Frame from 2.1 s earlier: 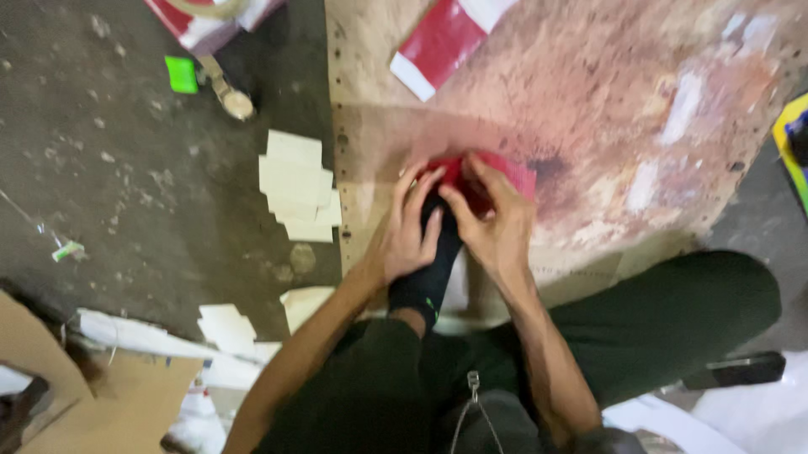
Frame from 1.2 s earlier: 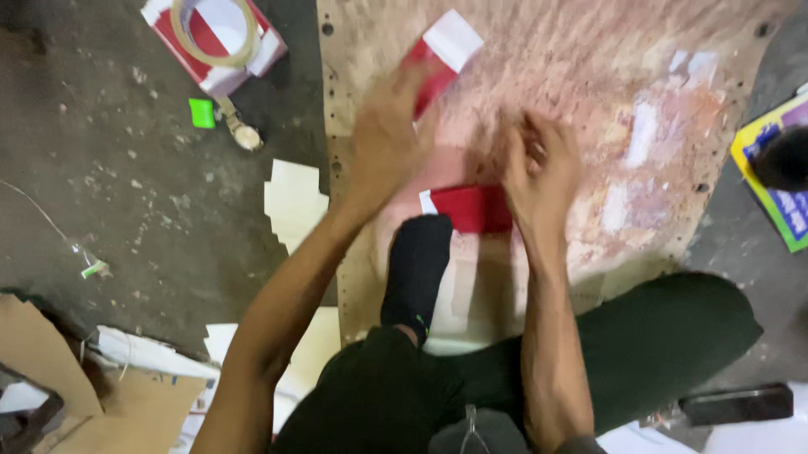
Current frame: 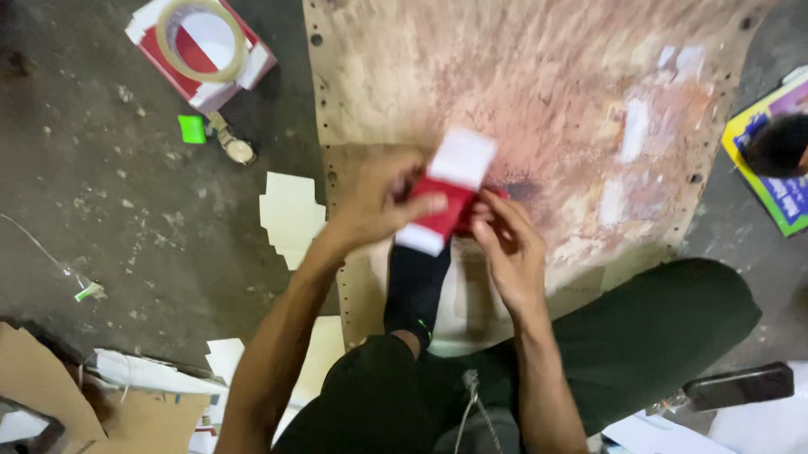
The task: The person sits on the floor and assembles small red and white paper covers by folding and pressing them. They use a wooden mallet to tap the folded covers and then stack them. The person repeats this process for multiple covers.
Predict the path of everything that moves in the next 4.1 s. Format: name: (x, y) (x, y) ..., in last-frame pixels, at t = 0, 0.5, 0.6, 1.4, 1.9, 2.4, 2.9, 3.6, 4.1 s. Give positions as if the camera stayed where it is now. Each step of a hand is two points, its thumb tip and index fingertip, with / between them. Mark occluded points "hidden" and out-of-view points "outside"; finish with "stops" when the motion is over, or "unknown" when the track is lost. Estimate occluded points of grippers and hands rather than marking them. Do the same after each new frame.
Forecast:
bundle of folded red paper covers: (486, 202) (486, 202) (486, 202) (486, 202) (459, 211) (469, 192) (459, 186) (459, 193) (458, 193)
small bundle of red covers with white ends: (446, 192) (436, 235) (444, 239) (446, 207) (448, 235) (456, 213) (447, 210) stops
left hand: (435, 208)/(429, 181) (426, 243)/(425, 225) (428, 245)/(431, 224) (409, 224)/(436, 197) (419, 245)/(439, 218) (432, 239)/(447, 209) (430, 246)/(441, 211) (433, 244)/(442, 210) (427, 251)/(435, 218)
right hand: (472, 231)/(479, 204) (454, 241)/(470, 247) (449, 247)/(466, 251) (500, 276)/(489, 227) (473, 228)/(489, 198) (477, 220)/(496, 209) (476, 217)/(496, 190) (469, 213)/(490, 193) (488, 206)/(496, 202)

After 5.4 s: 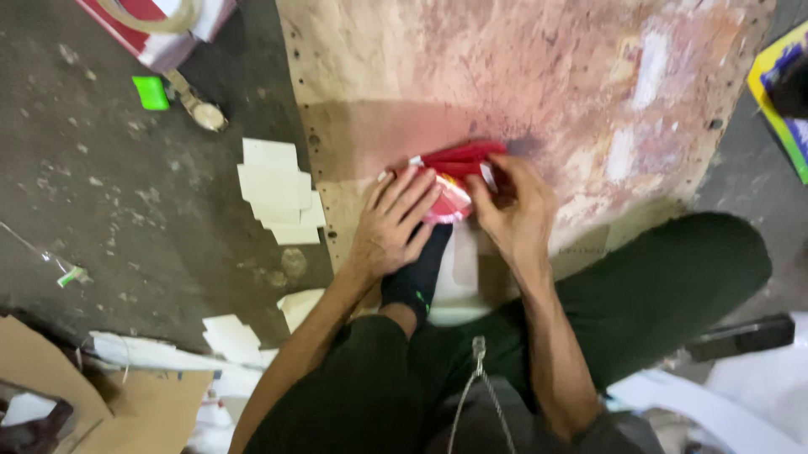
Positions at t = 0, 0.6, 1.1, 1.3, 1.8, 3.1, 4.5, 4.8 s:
small bundle of red covers with white ends: (446, 197) (441, 208) (442, 185) (445, 196) (440, 183) (440, 196) (436, 195) (431, 187)
left hand: (433, 229)/(437, 191) (432, 231)/(436, 193) (433, 227)/(435, 187) (433, 225)/(434, 188) (431, 224)/(432, 185) (427, 216)/(426, 177) (426, 215)/(420, 176) (426, 212)/(419, 177)
right hand: (474, 185)/(490, 166) (463, 195)/(480, 181) (458, 195)/(477, 170) (457, 199)/(477, 173) (459, 185)/(477, 162) (464, 174)/(473, 158) (461, 168)/(463, 152) (442, 180)/(452, 157)

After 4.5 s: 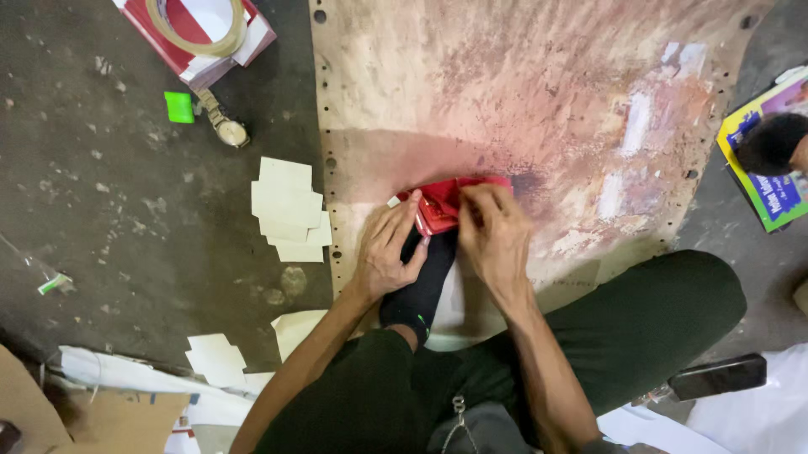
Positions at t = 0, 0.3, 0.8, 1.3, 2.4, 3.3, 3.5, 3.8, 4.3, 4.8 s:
bundle of folded red paper covers: (448, 202) (453, 189) (446, 193) (447, 189) (440, 188) (474, 179) (461, 174) (475, 201) (486, 210) (466, 181)
left hand: (423, 231)/(421, 193) (424, 228)/(420, 193) (423, 229)/(416, 192) (421, 224)/(416, 190) (411, 210)/(404, 189) (443, 170)/(432, 135) (455, 185)/(459, 138) (473, 205)/(480, 194) (467, 209)/(469, 181) (452, 224)/(464, 163)
right hand: (460, 187)/(464, 173) (443, 197)/(454, 176) (456, 182)/(460, 165) (443, 187)/(459, 168) (449, 175)/(455, 160) (488, 181)/(510, 176) (480, 183)/(505, 159) (495, 185)/(506, 160) (544, 178)/(574, 142) (429, 245)/(472, 171)

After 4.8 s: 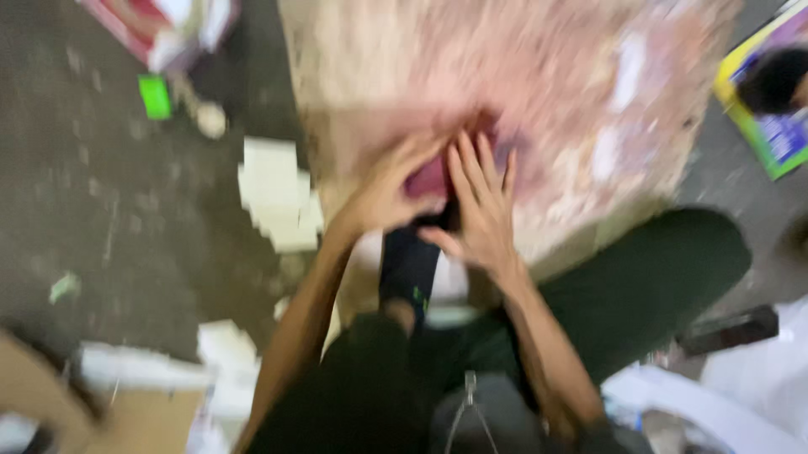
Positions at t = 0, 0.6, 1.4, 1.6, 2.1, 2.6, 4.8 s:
bundle of folded red paper covers: (448, 166) (454, 183) (446, 179) (449, 175) (476, 192) (463, 170) outside
left hand: (438, 211)/(445, 147) (436, 181)/(434, 153) (451, 171)/(438, 138) (442, 187)/(444, 153) (465, 220)/(454, 187) (432, 163)/(418, 145) outside
right hand: (416, 232)/(454, 155) (442, 223)/(456, 188) (468, 189)/(519, 134) (457, 182)/(482, 132) (540, 142)/(499, 161) (415, 96)/(416, 87) (489, 126)/(518, 83)

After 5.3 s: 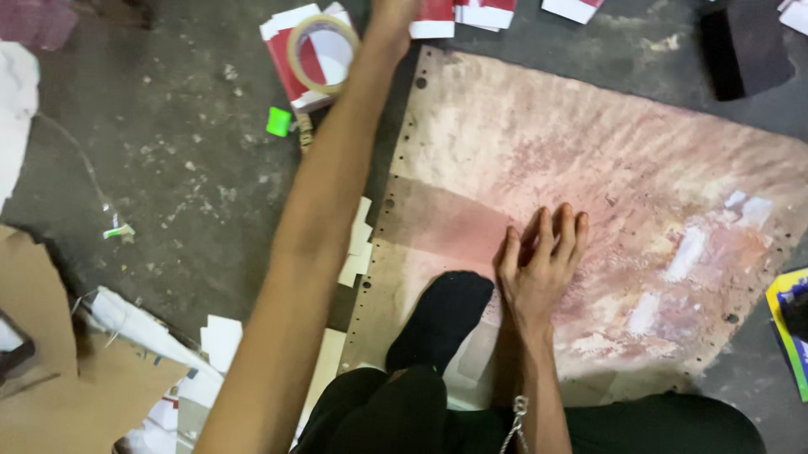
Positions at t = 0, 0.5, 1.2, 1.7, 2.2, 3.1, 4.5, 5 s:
bundle of folded red paper covers: (394, 33) (411, 24) stops
thick stack of red and white paper covers: (307, 61) (307, 61) (304, 80) (296, 86) (207, 105) (540, 237) (518, 256) (524, 263)
roll of clear tape: (323, 53) (323, 53) (303, 57) (311, 66) (319, 76) (329, 72) stops
loose pile of red and white paper covers: hidden hidden hidden hidden (331, 69) (331, 41) stops
right hand: (513, 232)/(544, 212) (402, 154)/(409, 133) (313, 68)/(335, 50) unknown

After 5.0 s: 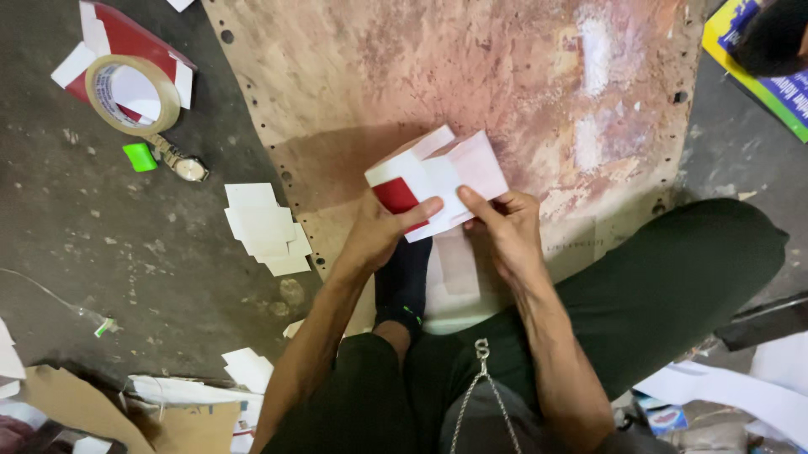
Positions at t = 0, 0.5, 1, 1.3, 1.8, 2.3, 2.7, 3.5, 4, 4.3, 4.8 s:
thick stack of red and white paper covers: (436, 184) (455, 187) (483, 181) (493, 172) (495, 168) (473, 157) (462, 171) (473, 165) (482, 163) (490, 167) (479, 175)
dark-headed wooden mallet: (774, 38) (774, 38) (774, 38) (774, 38) (774, 38) (774, 38) (774, 38) (774, 38) (774, 38) (806, 50) outside
left hand: (441, 205)/(434, 171) (446, 206)/(435, 196) (460, 204)/(449, 182) (470, 195)/(464, 174) (477, 193)/(468, 165) (442, 225)/(470, 189) (438, 225)/(466, 200) (468, 216)/(491, 180) (462, 210)/(495, 176) (475, 209)/(481, 178) (473, 206)/(473, 183)
right hand: (456, 190)/(457, 189) (468, 193)/(475, 185) (491, 196)/(509, 187) (494, 183)/(564, 155) (493, 186)/(515, 169) (479, 178)/(529, 139) (477, 175)/(519, 132) (493, 193)/(538, 150) (487, 202)/(540, 153) (747, 78)/outside outside

